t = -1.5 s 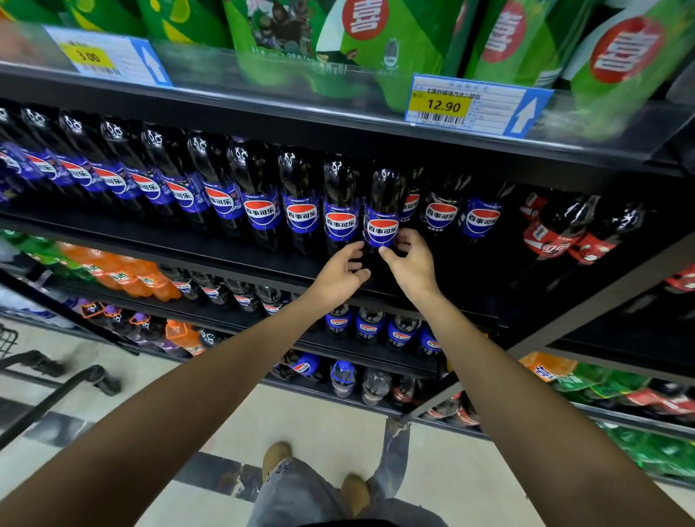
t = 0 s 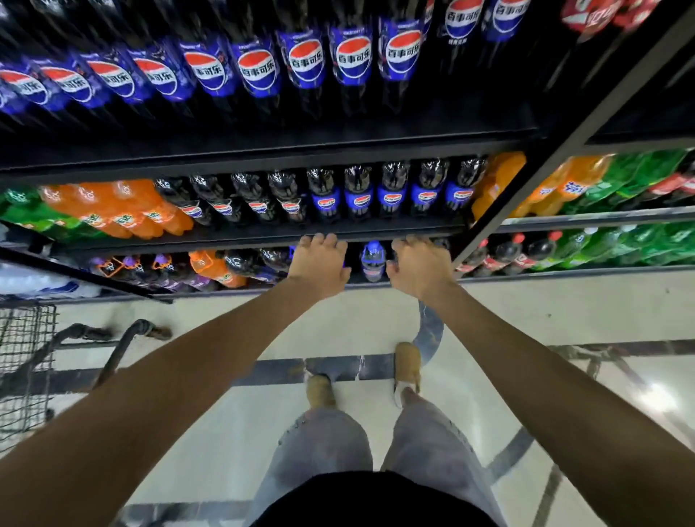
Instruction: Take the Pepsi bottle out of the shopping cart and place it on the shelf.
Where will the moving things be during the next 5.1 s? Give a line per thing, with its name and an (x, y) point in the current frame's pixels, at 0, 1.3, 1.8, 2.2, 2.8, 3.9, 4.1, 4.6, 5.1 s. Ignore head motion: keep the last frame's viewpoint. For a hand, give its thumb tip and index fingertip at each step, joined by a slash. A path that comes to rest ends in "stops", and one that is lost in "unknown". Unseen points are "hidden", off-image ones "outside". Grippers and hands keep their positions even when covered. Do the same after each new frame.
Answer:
large Pepsi bottle with blue cap: (328, 261) (328, 261) (319, 259) (323, 259) (338, 260) (341, 259) stops
left hand: (347, 264)/(338, 244) (314, 277)/(308, 270) (300, 260)/(284, 245) (305, 260)/(295, 244) (330, 258)/(323, 239) (340, 258)/(330, 237) (343, 261)/(328, 235) (341, 257)/(328, 233) (349, 266)/(326, 241)
right hand: (392, 257)/(398, 246) (332, 268)/(335, 258) (307, 264)/(312, 235) (313, 267)/(317, 239) (337, 259)/(340, 234) (339, 256)/(347, 234) (340, 255)/(347, 237) (337, 251)/(349, 233) (351, 259)/(352, 249)

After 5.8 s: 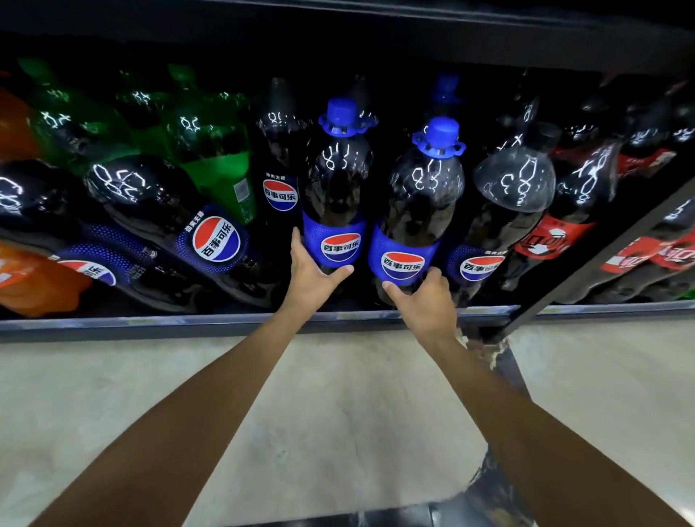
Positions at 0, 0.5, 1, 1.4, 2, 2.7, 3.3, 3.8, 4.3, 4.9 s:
large sugar-free Pepsi bottle with black cap: (182, 223) (182, 223) (182, 223) (182, 223) (175, 220) (192, 223) (248, 221) (255, 222) (254, 210) (253, 209)
left hand: (351, 271)/(297, 228) (348, 279)/(306, 237) (341, 284)/(303, 248) (244, 297)/(225, 273) (157, 222)/(97, 204) (201, 233)/(130, 209) (264, 244)/(190, 182) (271, 291)/(225, 259) (266, 282)/(231, 244) (266, 276)/(230, 240)
right hand: (385, 281)/(422, 275) (384, 273)/(421, 266) (374, 283)/(405, 284) (287, 294)/(310, 278) (190, 261)/(231, 206) (207, 272)/(249, 224) (257, 281)/(291, 242) (278, 306)/(298, 267) (286, 302)/(296, 268) (284, 302)/(295, 266)

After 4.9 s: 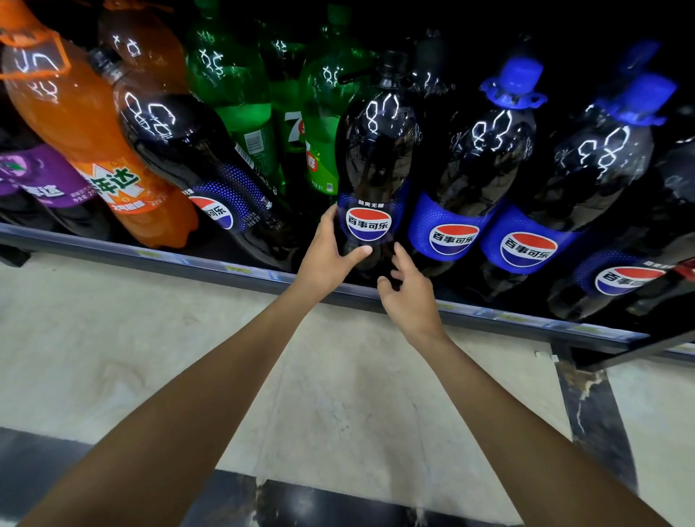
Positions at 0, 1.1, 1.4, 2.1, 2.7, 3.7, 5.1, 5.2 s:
large sugar-free Pepsi bottle with black cap: (376, 174) (379, 172) (379, 172) (379, 172) (379, 172) (386, 170) stops
large sugar-free Pepsi bottle with black cap: (195, 168) (195, 168) (203, 168) (262, 166) (282, 164) (292, 160) stops
left hand: (368, 247)/(337, 205) (213, 231)/(179, 209) (219, 183)/(199, 174) (283, 195)/(235, 170) (304, 208)/(256, 175) (303, 246)/(266, 203) stops
right hand: (381, 278)/(396, 243) (247, 228)/(263, 193) (224, 223)/(264, 163) (272, 229)/(311, 185) (306, 249)/(322, 204) (364, 253)/(397, 243) (339, 221)/(412, 205) (339, 222)/(411, 204)

